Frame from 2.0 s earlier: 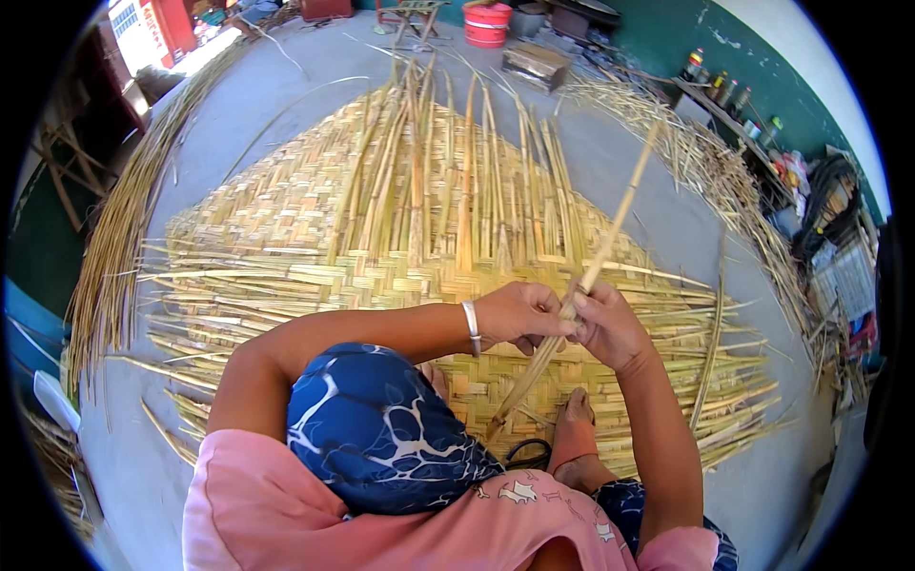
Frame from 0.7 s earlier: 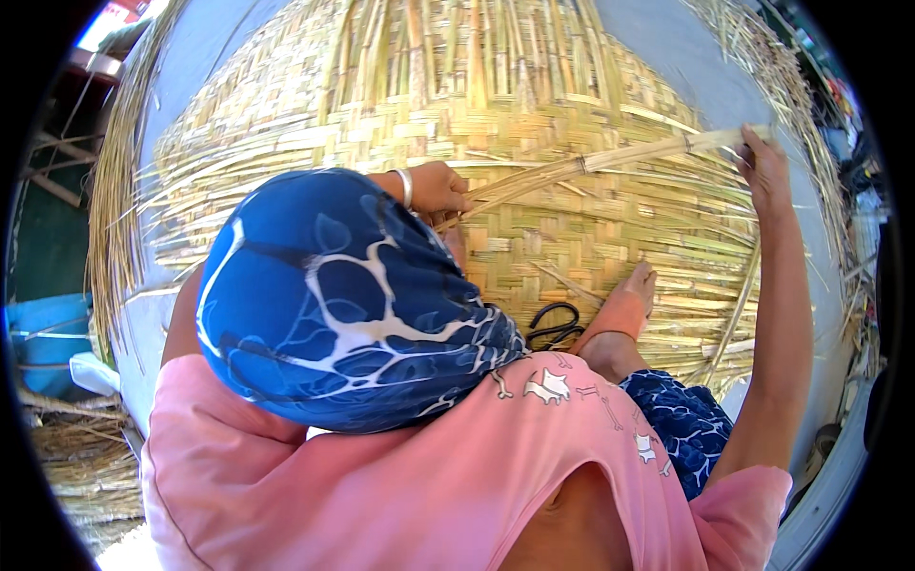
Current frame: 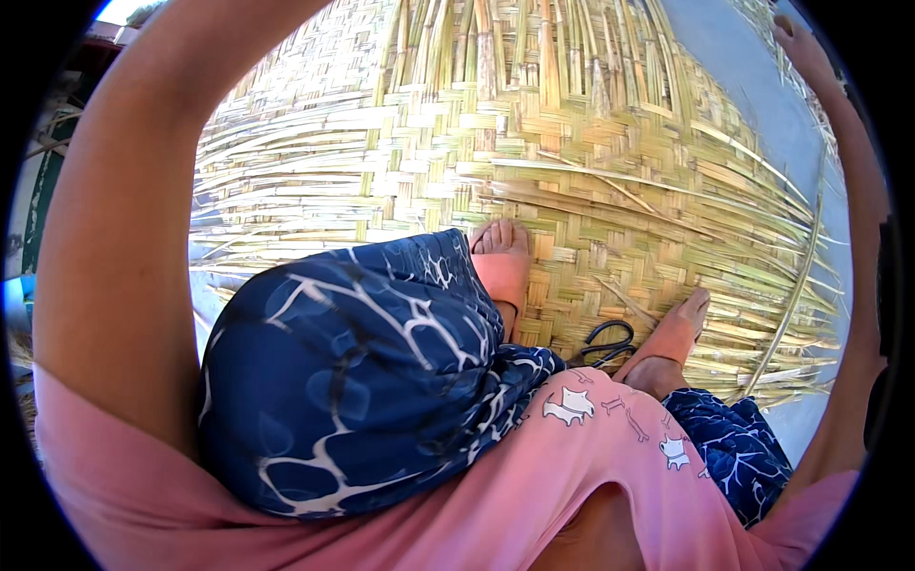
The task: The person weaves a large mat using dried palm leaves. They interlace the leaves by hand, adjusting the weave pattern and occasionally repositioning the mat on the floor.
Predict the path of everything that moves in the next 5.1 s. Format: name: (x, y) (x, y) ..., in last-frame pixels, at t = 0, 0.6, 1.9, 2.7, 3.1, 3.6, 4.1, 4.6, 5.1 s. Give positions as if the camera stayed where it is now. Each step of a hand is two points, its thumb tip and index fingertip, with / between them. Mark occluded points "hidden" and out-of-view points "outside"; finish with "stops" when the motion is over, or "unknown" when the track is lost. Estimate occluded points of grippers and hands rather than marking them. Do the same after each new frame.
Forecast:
right hand: (774, 35)/(778, 28) (779, 83)/(764, 39) unknown

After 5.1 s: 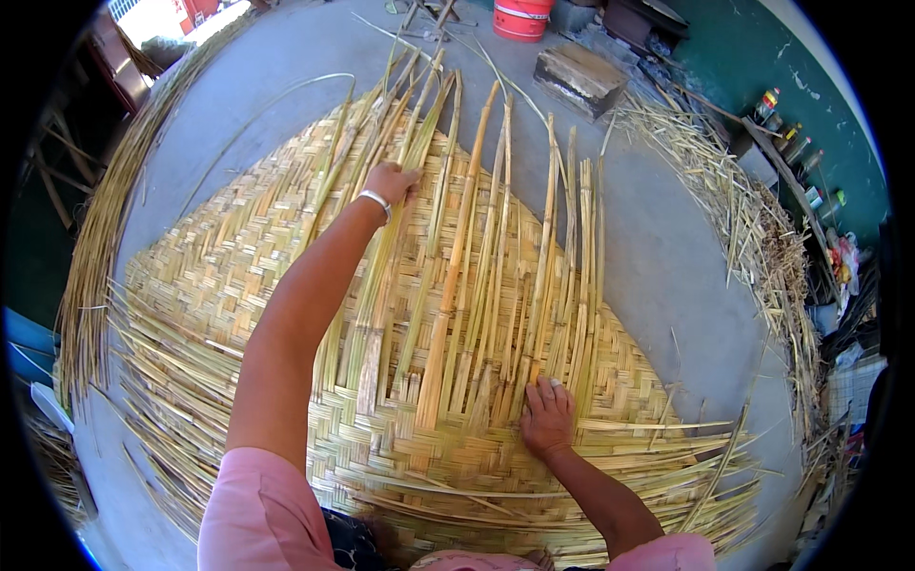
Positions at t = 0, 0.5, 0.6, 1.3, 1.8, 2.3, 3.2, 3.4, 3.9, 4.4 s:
yellow-green leaf strip: (409, 171) outside hidden hidden hidden hidden (526, 325) (447, 338) (347, 397) (295, 390)
left hand: (420, 171)/(413, 183) outside unknown

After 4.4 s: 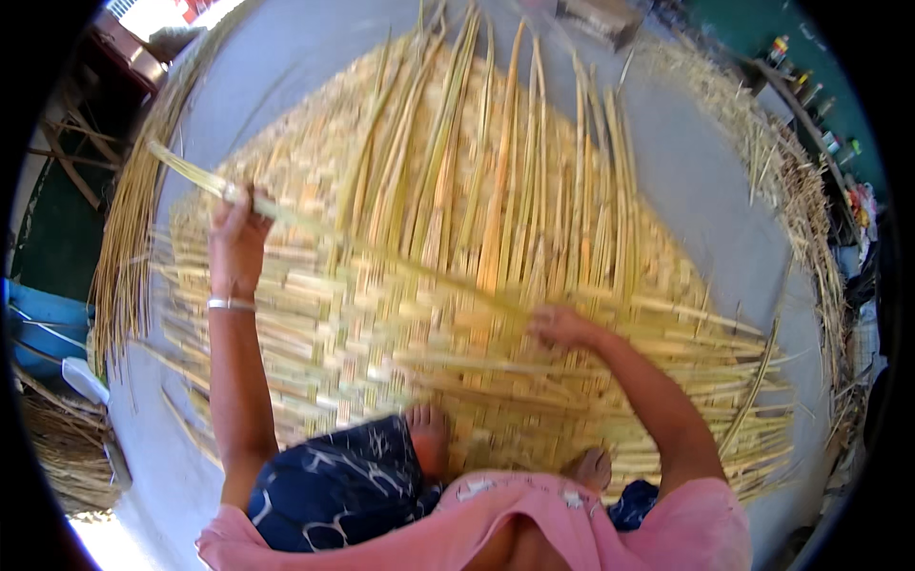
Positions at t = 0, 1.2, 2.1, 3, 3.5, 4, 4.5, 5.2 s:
yellow-green leaf strip: (357, 246) (419, 188) (405, 232) (395, 253) (398, 255) (413, 245) (415, 242) (439, 230)
left hand: (240, 195)/(247, 185) (419, 202)/(420, 202) (420, 205)/(424, 210) (413, 204)/(421, 207) (428, 210)/(435, 213) (435, 217)/(442, 216) (441, 222)/(447, 219) (437, 227)/(432, 232)
right hand: (526, 326)/(527, 328) (497, 219)/(502, 215) (442, 226)/(444, 216) (442, 228)/(447, 217) (447, 145)/(430, 153) (518, 207)/(527, 208) (517, 181)/(504, 194) (530, 209)/(532, 209)

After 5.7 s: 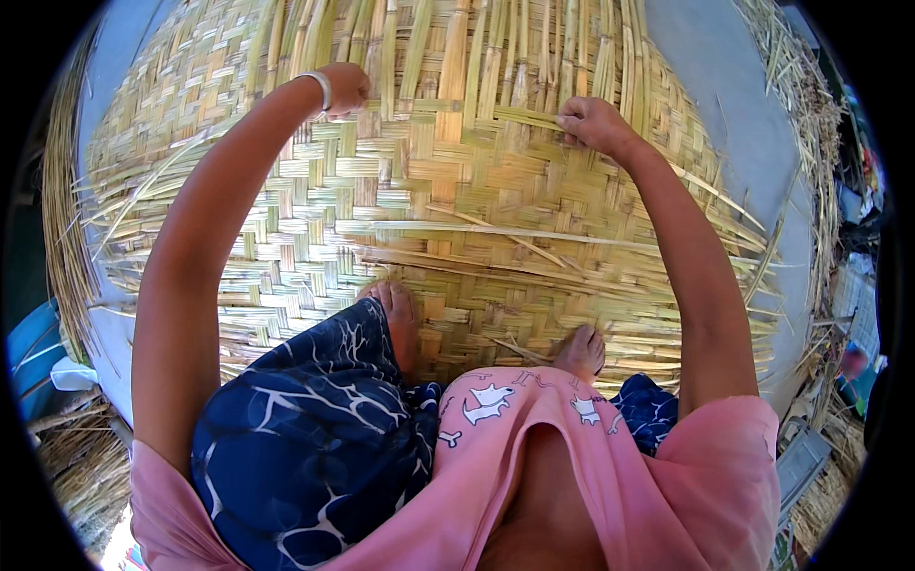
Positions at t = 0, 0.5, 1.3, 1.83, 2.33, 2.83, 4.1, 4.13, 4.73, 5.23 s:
yellow-green leaf strip: (375, 106) (358, 103) (368, 110) (407, 104) (399, 106) (375, 106) (399, 108) (396, 106) (283, 112) (243, 120)
left hand: (362, 102)/(355, 106) (375, 95)/(356, 93) (376, 104)/(379, 87) (506, 114)/(513, 102) (536, 109)/(521, 99) (531, 100)/(515, 99) (499, 138)/(513, 120) (497, 140)/(512, 122) (268, 116)/(281, 113) (192, 100)/(208, 93)
right hand: (559, 120)/(564, 126) (518, 108)/(534, 113) (525, 119)/(539, 123) (575, 136)/(578, 145) (574, 64)/(570, 72) (553, 60)/(556, 60) (582, 152)/(573, 130) (580, 154)/(571, 133) (462, 128)/(448, 112) (353, 110)/(361, 100)

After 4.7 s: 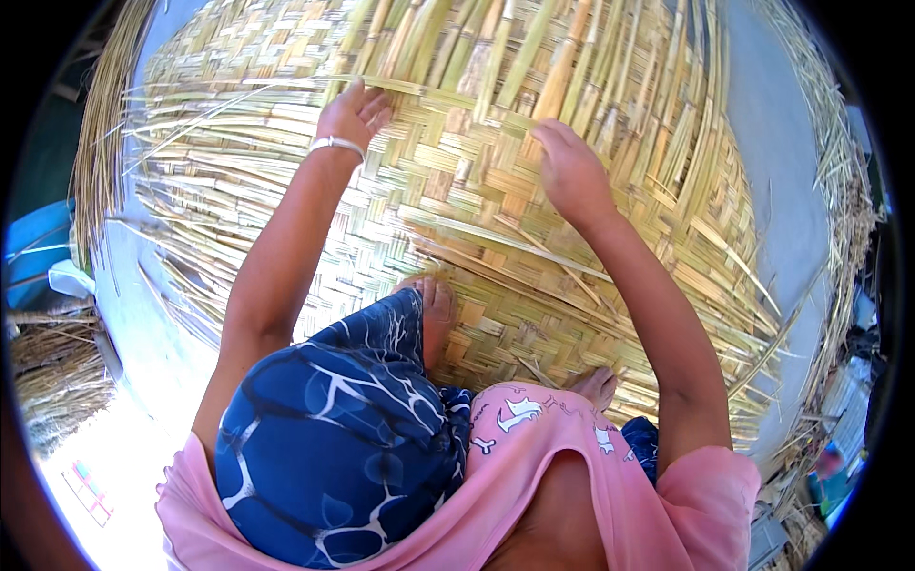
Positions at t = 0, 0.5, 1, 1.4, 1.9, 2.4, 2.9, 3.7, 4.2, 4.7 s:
yellow-green leaf strip: (379, 83) (335, 78) (432, 7) (461, 4) outside (477, 5) (479, 13) (335, 75) (278, 88) (368, 13)
left hand: (358, 81)/(369, 83) (284, 41)/(300, 40) outside (368, 35)/(369, 35) (458, 31)/(443, 24) (441, 31)/(428, 28) (453, 51)/(441, 48) (252, 61)/(260, 44) (155, 101)/(144, 103) (334, 26)/(348, 19)
right hand: (551, 152)/(541, 133) (446, 103)/(455, 95) (451, 93)/(464, 96) (452, 89)/(466, 92) (460, 87)/(472, 94) (457, 90)/(469, 94) (460, 87)/(470, 89) (458, 98)/(451, 89) (399, 89)/(396, 78) (377, 66)/(395, 73)

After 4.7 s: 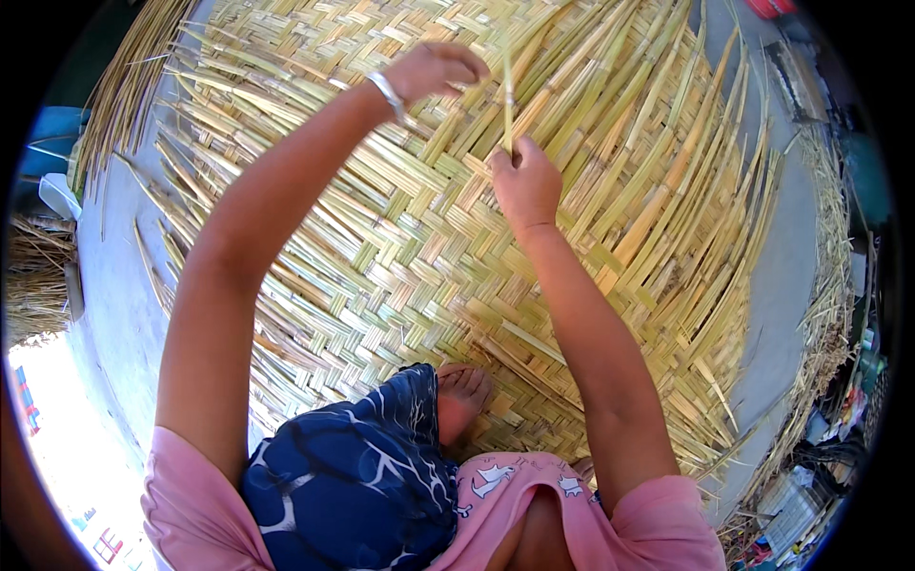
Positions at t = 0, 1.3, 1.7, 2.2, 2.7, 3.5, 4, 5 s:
yellow-green leaf strip: (508, 79) (465, 150) (410, 127) (383, 104) stops
left hand: (470, 76)/(484, 73) (495, 85)/(502, 82) (422, 103)/(424, 98) (282, 27)/(298, 17) (298, 105)/(305, 79) (466, 193)/(449, 158) (464, 171)/(453, 154) (591, 280)/(611, 242)
right hand: (501, 147)/(513, 161) (497, 160)/(502, 145) (504, 169)/(506, 151) (495, 202)/(494, 176) (490, 198)/(483, 166) (475, 120)/(468, 121) (532, 213)/(522, 191) (564, 374)/(575, 352)

